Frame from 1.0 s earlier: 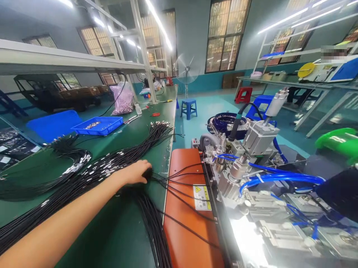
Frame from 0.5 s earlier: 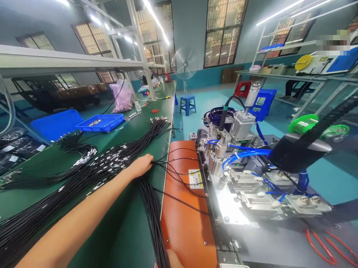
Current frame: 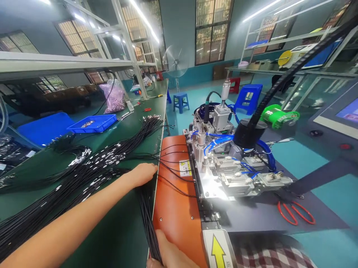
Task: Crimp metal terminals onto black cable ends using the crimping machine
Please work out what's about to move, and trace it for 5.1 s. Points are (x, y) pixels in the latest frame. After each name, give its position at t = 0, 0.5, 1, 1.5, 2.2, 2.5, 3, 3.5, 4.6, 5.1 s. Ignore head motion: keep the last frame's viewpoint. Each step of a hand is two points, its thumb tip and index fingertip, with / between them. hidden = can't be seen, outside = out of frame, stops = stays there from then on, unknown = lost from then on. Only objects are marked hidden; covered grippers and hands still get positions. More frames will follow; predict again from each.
bundle of black cables: (144, 203) (153, 200) (149, 193) (157, 196) stops
single black cable: hidden hidden hidden (179, 238) (187, 242) (208, 232) (232, 229) (225, 222) hidden hidden
left hand: (158, 173)/(157, 170) (159, 170)/(161, 164) (162, 209)/(162, 216) (176, 219)/(172, 240) (190, 246)/(191, 257) (195, 225)/(197, 234) (235, 232)/(239, 244) (228, 224)/(228, 240) (237, 238)/(235, 253) unknown
right hand: (147, 261)/(149, 244) (144, 229)/(148, 227) (158, 235)/(154, 228) (194, 239)/(188, 241) (220, 247)/(223, 258) (246, 238)/(232, 240) (253, 225)/(248, 235) (240, 220)/(239, 233) unknown

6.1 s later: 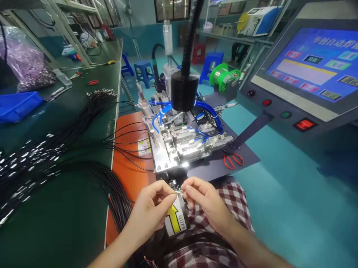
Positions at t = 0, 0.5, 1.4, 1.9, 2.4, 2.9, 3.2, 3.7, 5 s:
single black cable: (173, 193) (170, 190) (170, 193) (166, 195) (170, 192) (169, 193) (169, 195) (170, 198) (140, 188)
left hand: (179, 193)/(173, 201) (175, 189)/(171, 198) (173, 189)/(175, 191) (169, 187)/(170, 192) (172, 192)/(173, 196) (171, 191)/(172, 194) (172, 192)/(172, 196) (176, 196)/(173, 202) (167, 187)/(174, 185)
right hand: (184, 186)/(183, 192) (176, 188)/(180, 192) (173, 197)/(178, 201) (172, 198)/(173, 209) (178, 187)/(179, 191) (173, 190)/(177, 197) (174, 189)/(177, 197) (175, 191)/(179, 197) (177, 180)/(180, 184)

